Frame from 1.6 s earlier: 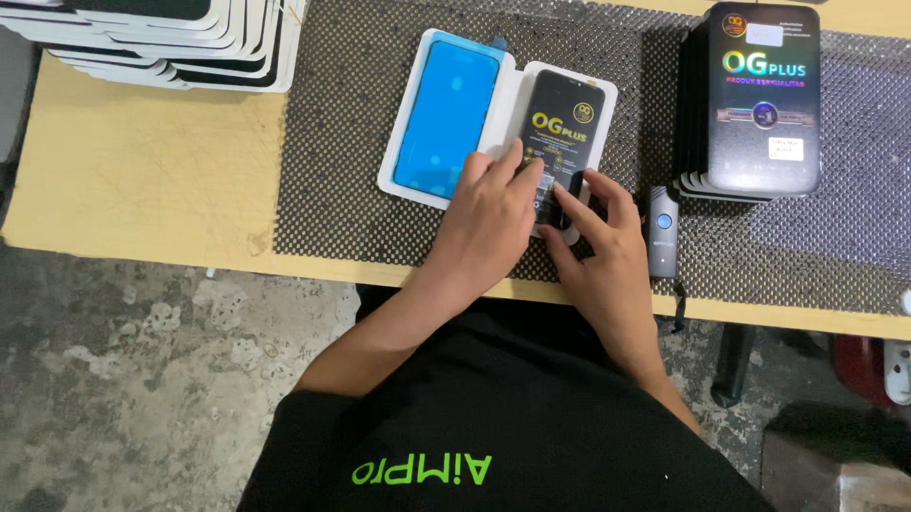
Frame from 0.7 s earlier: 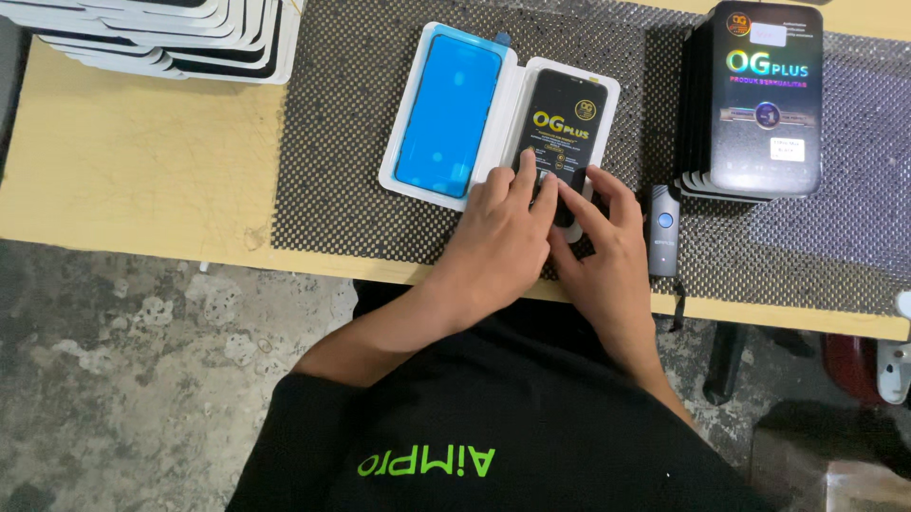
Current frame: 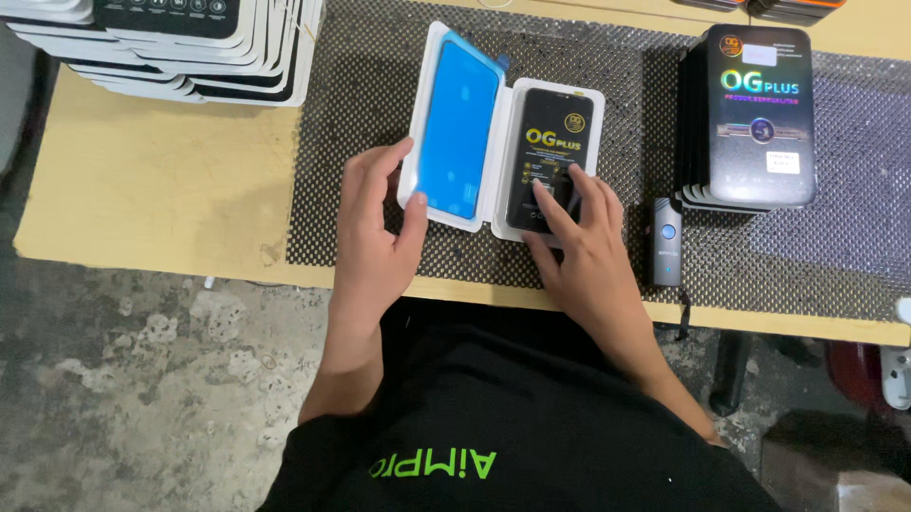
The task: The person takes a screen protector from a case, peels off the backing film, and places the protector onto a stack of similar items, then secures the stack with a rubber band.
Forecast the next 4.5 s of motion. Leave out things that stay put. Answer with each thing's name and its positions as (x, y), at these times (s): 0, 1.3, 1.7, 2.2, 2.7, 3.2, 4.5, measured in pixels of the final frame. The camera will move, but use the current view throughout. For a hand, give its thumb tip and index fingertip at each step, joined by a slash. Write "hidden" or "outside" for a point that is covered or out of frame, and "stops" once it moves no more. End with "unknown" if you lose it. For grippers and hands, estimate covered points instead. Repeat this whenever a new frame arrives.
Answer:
black OG Plus folding case with white interior: (520, 149) (509, 157) (506, 157) (507, 150) (517, 156) (517, 162) (506, 210)
left hand: (416, 193)/(407, 139) (464, 216)/(456, 144) (466, 217)/(464, 148) (485, 226)/(480, 157) (518, 247)/(521, 194) (519, 243)/(523, 201) (519, 265)/(490, 178)
right hand: (528, 237)/(537, 190) (520, 235)/(521, 189) (510, 236)/(503, 199) (512, 241)/(510, 194) (547, 249)/(581, 156) (558, 249)/(545, 178) (520, 231)/(544, 177)

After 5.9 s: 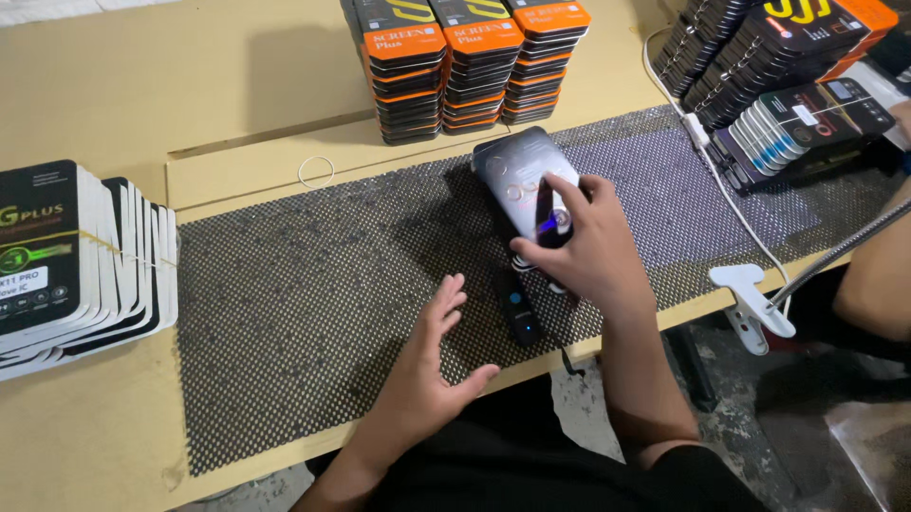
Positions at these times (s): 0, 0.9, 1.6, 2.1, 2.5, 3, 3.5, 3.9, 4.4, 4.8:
black OG Plus folding case with white interior: (534, 188) (534, 179) (560, 178) stops
stack of black OG Plus cases: (530, 210) (530, 210) (530, 210) (530, 210) (530, 210) (530, 210) (530, 210) (530, 210) (530, 210) (564, 185)
bundle of OG X11 Pro cases: (43, 249) (43, 249) (43, 249) (43, 249) (28, 242) (95, 226) (243, 304) (253, 315) (261, 310) (261, 310)
yellow rubber band: (43, 236) (43, 236) (43, 236) (43, 236) (14, 228) (73, 206) (234, 292) (245, 307) (257, 304) (257, 304)
left hand: (497, 369)/(454, 278) (453, 377)/(447, 329) (183, 372)/(146, 353) (67, 370)/outside (74, 363)/outside (107, 370)/(20, 341) (211, 418)/(194, 399) (206, 415)/(190, 415) (546, 255)/(507, 220) (568, 213)/(516, 183)
right hand: (515, 246)/(544, 178) (498, 225)/(526, 175) (223, 406)/(217, 344) (39, 274)/(133, 236) (47, 281)/(105, 245) (111, 270)/(117, 253) (253, 348)/(267, 311) (291, 363)/(299, 318) (619, 186)/(617, 164) (564, 180)/(580, 173)

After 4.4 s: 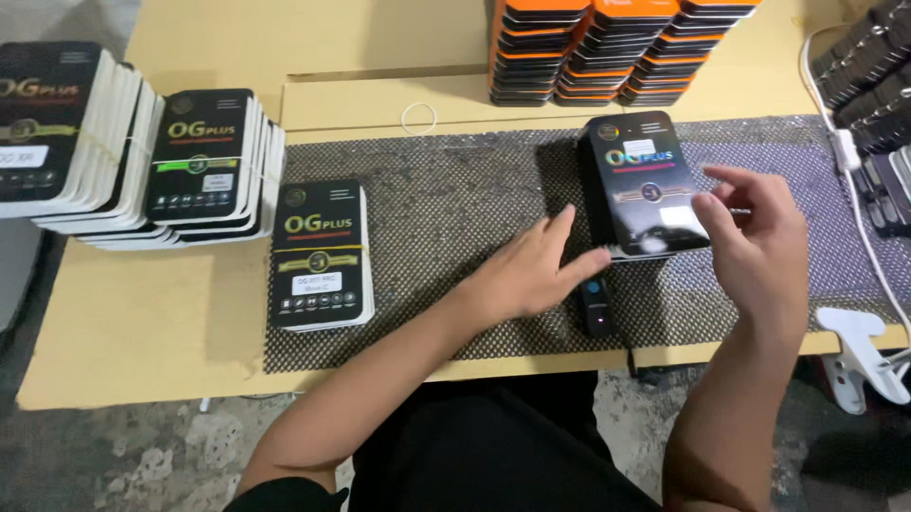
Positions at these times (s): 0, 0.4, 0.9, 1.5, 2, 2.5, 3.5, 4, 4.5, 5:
black OG Plus folding case with white interior: (648, 182) (636, 176) (624, 143) (476, 252) (486, 272) (490, 271) (494, 295) (491, 267) (493, 252) (472, 254)
stack of black OG Plus cases: (641, 189) (637, 178) (625, 144) (465, 217) (472, 236) (477, 233) (473, 255) (470, 231) (469, 222) (451, 229)
white rubber band: (419, 118) (419, 118) (419, 118) (419, 118) (419, 118) (419, 118) (395, 111) (415, 157) (526, 181) (427, 222)
left hand: (607, 252)/(568, 206) (633, 210)/(583, 168) (605, 197)/(562, 133) (432, 292)/(383, 217) (433, 300)/(381, 227) (447, 290)/(402, 229) (427, 286)/(412, 234) (448, 281)/(407, 224) (453, 283)/(408, 220) (451, 289)/(404, 225)
right hand: (703, 194)/(705, 169) (640, 176)/(656, 171) (615, 179)/(656, 128) (460, 281)/(484, 233) (478, 292)/(478, 270) (509, 301)/(488, 291) (396, 118)/(393, 114) (407, 121)/(388, 94) (496, 209)/(543, 171) (415, 262)/(394, 205)

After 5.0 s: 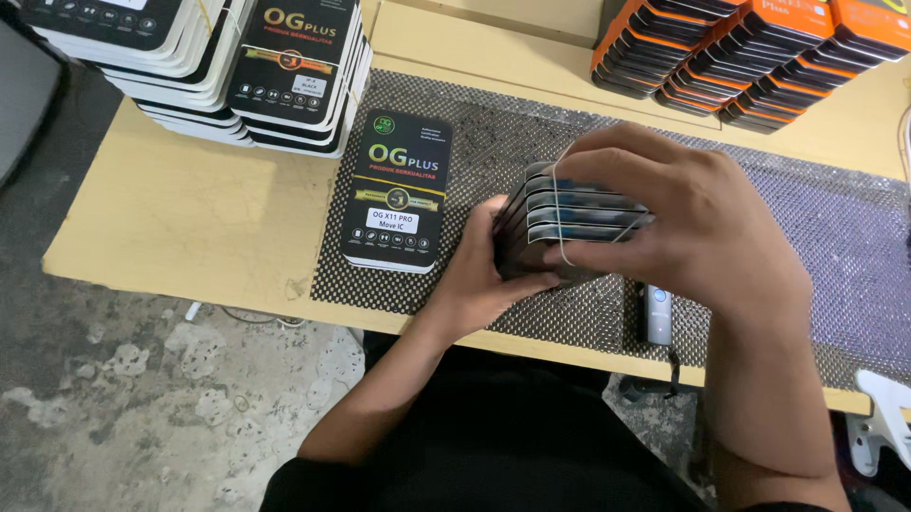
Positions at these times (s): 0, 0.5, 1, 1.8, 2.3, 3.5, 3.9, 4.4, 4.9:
black OG Plus folding case with white interior: (569, 252) hidden hidden (591, 244) (589, 250) (581, 254) (582, 252) (579, 254) (572, 258)
stack of black OG Plus cases: (569, 220) (564, 214) (552, 218) (592, 212) (590, 214) (585, 215) (585, 215) (583, 213) (574, 223)
white rubber band: (557, 206) (531, 206) (515, 228) (538, 261) (541, 265) (553, 271) (554, 270) (560, 272) (553, 275)
left hand: (554, 281)/(516, 203) (565, 262)/(500, 160) (565, 263)/(527, 217) (571, 258)/(502, 242) (559, 269)/(495, 252) (555, 276)/(502, 180) (551, 277)/(505, 186) (547, 267)/(501, 186) (520, 291)/(492, 202)
right hand: (557, 245)/(558, 180) (553, 238)/(539, 169) (532, 256)/(540, 187) (592, 275)/(592, 176) (699, 290)/(617, 179) (573, 277)/(580, 237) (586, 281)/(593, 222) (582, 281)/(584, 227) (576, 288)/(568, 252)

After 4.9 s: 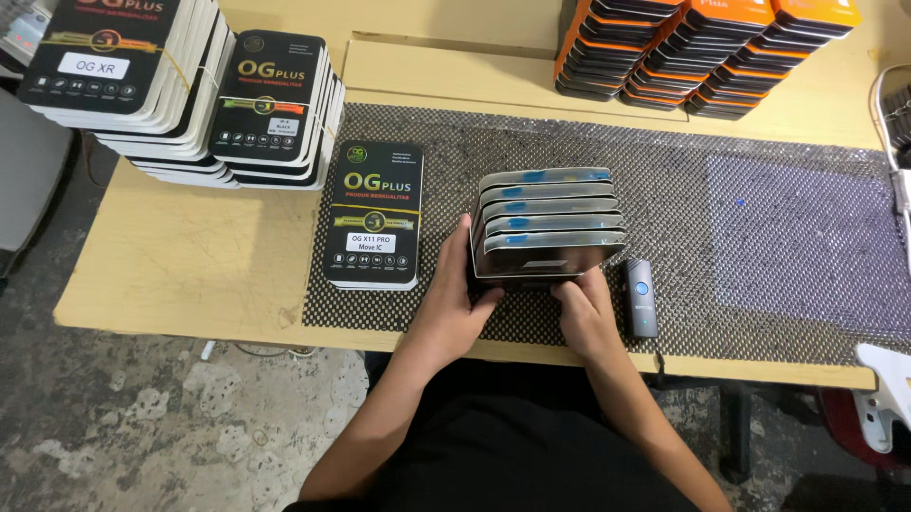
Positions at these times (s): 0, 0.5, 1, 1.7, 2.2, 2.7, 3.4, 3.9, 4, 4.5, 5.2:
black OG Plus folding case with white interior: (549, 259) (552, 258) (540, 229) (540, 192) (573, 181) (713, 187) (779, 183) stops
stack of black OG Plus cases: (548, 225) (553, 230) (540, 229) (536, 195) (568, 188) (705, 194) (772, 188) stops
white rubber band: (532, 277) (539, 275) (538, 237) (538, 183) (572, 173) (714, 176) (779, 175) stops
left hand: (502, 296)/(464, 214) (523, 315)/(491, 228) (512, 310)/(494, 244) (499, 278)/(488, 219) (528, 310)/(520, 253) (533, 312)/(539, 284) (539, 310)/(542, 282) (537, 312)/(541, 285) (536, 311)/(539, 283) (434, 335)/(435, 326) (339, 237)/(323, 211)
right hand: (561, 288)/(549, 254) (574, 307)/(568, 242) (555, 303)/(564, 228) (571, 241)/(556, 223) (613, 221)/(594, 209) (758, 226)/(723, 217) (830, 210)/(803, 238) (783, 233)/(839, 210) (747, 245)/(781, 221) (511, 286)/(521, 235) (374, 283)/(391, 203)

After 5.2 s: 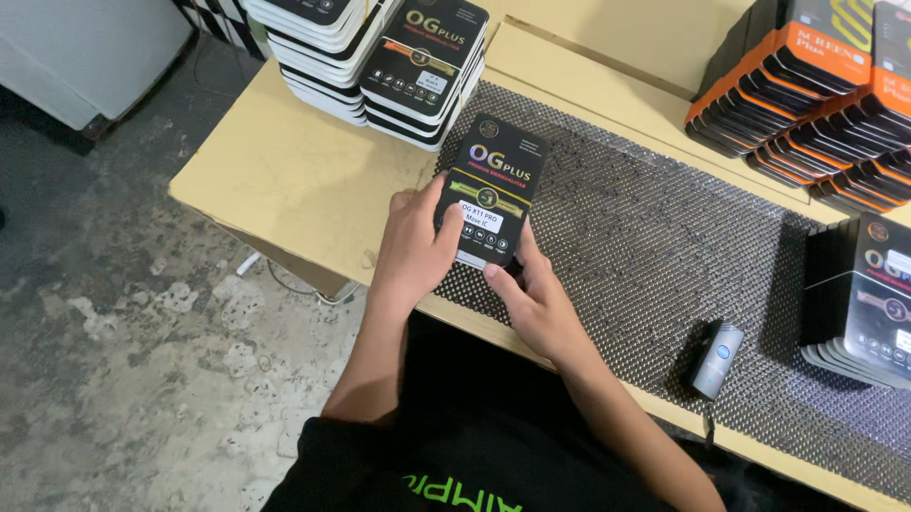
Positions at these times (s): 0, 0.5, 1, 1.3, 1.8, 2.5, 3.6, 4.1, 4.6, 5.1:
bundle of OG X11 Pro cases: (491, 192) (551, 214) (573, 274) (573, 285) (585, 308) (584, 316) (492, 213) (479, 210) (468, 205) (466, 209)
yellow rubber band: (491, 183) (544, 233) (568, 291) (579, 309) (620, 307) (640, 248) (611, 255) (517, 124) (525, 140) (534, 158)
yellow rubber band: hidden hidden hidden hidden (614, 309) (632, 249) (596, 278) (580, 309) (576, 307) (562, 204)
left hand: (456, 207)/(442, 177) (510, 271)/(494, 192) (561, 303)/(558, 249) (565, 314)/(564, 255) (567, 341)/(580, 275) (561, 340)/(583, 290) (499, 239)/(475, 155) (483, 230)/(463, 159) (474, 226)/(461, 171) (474, 228)/(463, 178)
right hand: (477, 261)/(514, 192) (552, 314)/(601, 252) (619, 319)/(648, 292) (610, 307)/(624, 312) (684, 289)/(716, 334) (706, 256)/(759, 295) (643, 242)/(688, 260) (540, 125)/(562, 124) (580, 294)/(575, 285) (568, 183)/(562, 175)

